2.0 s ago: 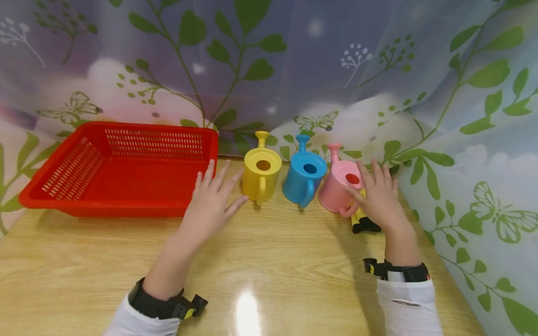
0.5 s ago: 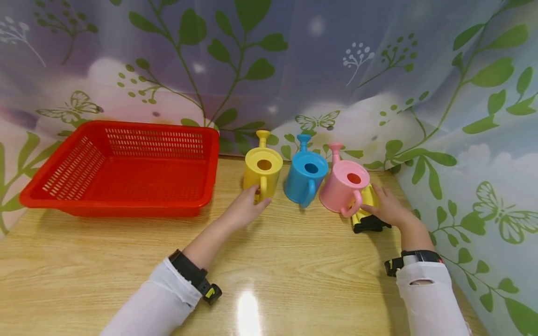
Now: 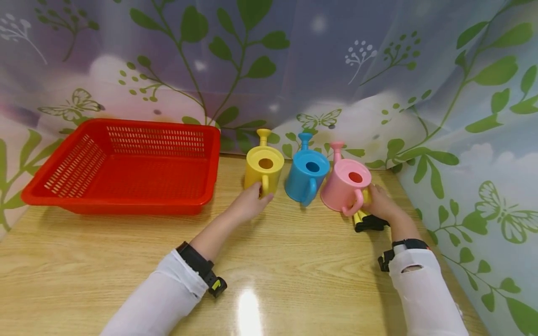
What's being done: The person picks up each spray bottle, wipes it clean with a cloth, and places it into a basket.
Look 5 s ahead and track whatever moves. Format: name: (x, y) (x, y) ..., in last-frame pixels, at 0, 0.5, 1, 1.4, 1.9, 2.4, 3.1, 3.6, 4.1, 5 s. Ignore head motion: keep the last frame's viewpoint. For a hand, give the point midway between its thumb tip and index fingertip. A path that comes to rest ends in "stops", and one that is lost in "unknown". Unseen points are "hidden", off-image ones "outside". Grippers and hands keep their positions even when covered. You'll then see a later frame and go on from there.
yellow cloth with black edge: (364, 209) (365, 208) (366, 206) (369, 205) (371, 205) (374, 203) (384, 193) (393, 179) (380, 168) (310, 178)
left hand: (269, 190) (267, 192) (266, 192) (265, 190) (263, 187) (264, 183) (259, 179) (256, 177) (251, 174) (250, 174)
right hand: (356, 190) (353, 192) (357, 193) (360, 195) (365, 196) (369, 196) (382, 184) (393, 171) (379, 162) (312, 171)

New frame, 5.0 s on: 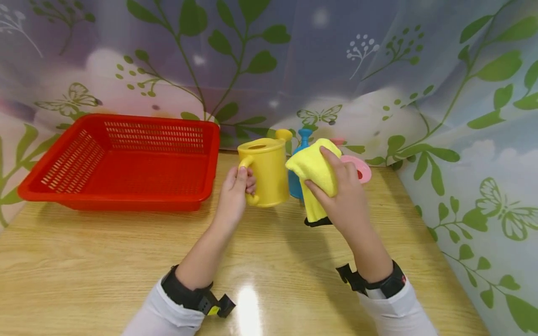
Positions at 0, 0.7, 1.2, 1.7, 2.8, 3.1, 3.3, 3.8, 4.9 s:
yellow cloth with black edge: (313, 174) (290, 180) (287, 179) (286, 177) (286, 189) (288, 192) (287, 195) (289, 201) (284, 188)
left hand: (250, 170) (256, 174) (258, 176) (259, 177) (251, 176) (249, 175) (248, 175) (244, 173) (245, 178)
right hand: (312, 168) (290, 173) (283, 176) (281, 173) (281, 187) (282, 191) (282, 195) (283, 202) (279, 187)

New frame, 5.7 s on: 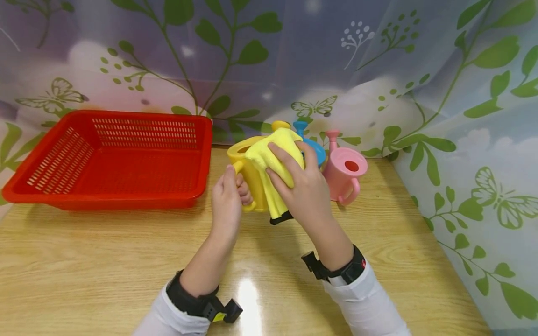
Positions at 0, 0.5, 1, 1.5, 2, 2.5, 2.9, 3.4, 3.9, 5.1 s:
yellow watering can: (255, 173) (253, 172) (253, 170) (252, 167) (251, 165) (250, 164) (249, 163) (252, 166) (254, 169) (255, 171)
yellow cloth with black edge: (275, 163) (274, 166) (277, 178) (278, 189) (281, 197) (284, 202) (283, 200) (283, 189) (281, 177) (283, 173)
right hand: (270, 160) (270, 163) (272, 175) (273, 188) (276, 198) (278, 202) (277, 198) (277, 186) (277, 173) (279, 167)

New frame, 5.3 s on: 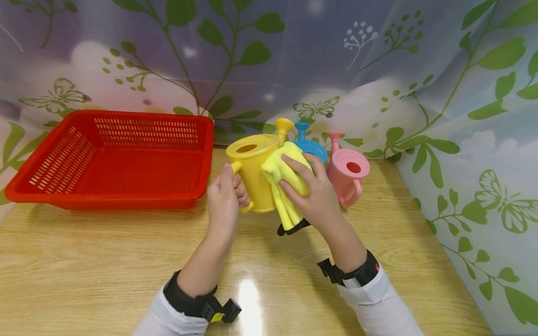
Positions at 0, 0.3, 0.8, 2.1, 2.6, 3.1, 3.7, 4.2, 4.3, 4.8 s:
yellow cloth with black edge: (285, 177) (286, 184) (287, 193) (292, 202) (290, 189) (291, 174) (294, 166) (293, 172) (291, 174) (290, 184)
right hand: (282, 172) (282, 178) (282, 185) (287, 196) (286, 183) (287, 164) (289, 150) (289, 161) (288, 165) (286, 176)

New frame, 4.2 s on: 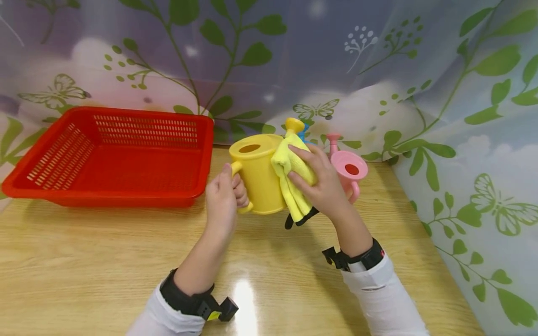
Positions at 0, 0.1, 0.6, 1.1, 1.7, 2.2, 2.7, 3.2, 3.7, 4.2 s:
yellow cloth with black edge: (293, 173) (291, 175) (289, 184) (292, 195) (298, 206) (299, 203) (298, 198) (300, 191) (300, 179) (302, 168)
right hand: (289, 162) (288, 165) (286, 176) (288, 187) (292, 201) (293, 196) (293, 191) (295, 183) (296, 170) (296, 157)

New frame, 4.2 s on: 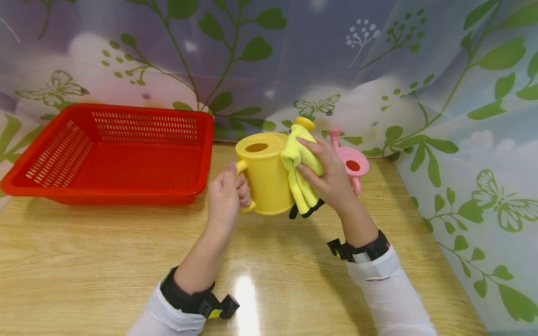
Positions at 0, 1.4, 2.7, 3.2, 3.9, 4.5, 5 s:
yellow watering can: (266, 173) (255, 165) (257, 165) (262, 168) stops
yellow cloth with black edge: (303, 165) (295, 188) (302, 192) (305, 176) (306, 156) (308, 150) (304, 161)
left hand: (237, 176) (222, 171) (223, 171) (229, 173) stops
right hand: (297, 154) (291, 180) (295, 186) (298, 169) (298, 150) (300, 142) (297, 152)

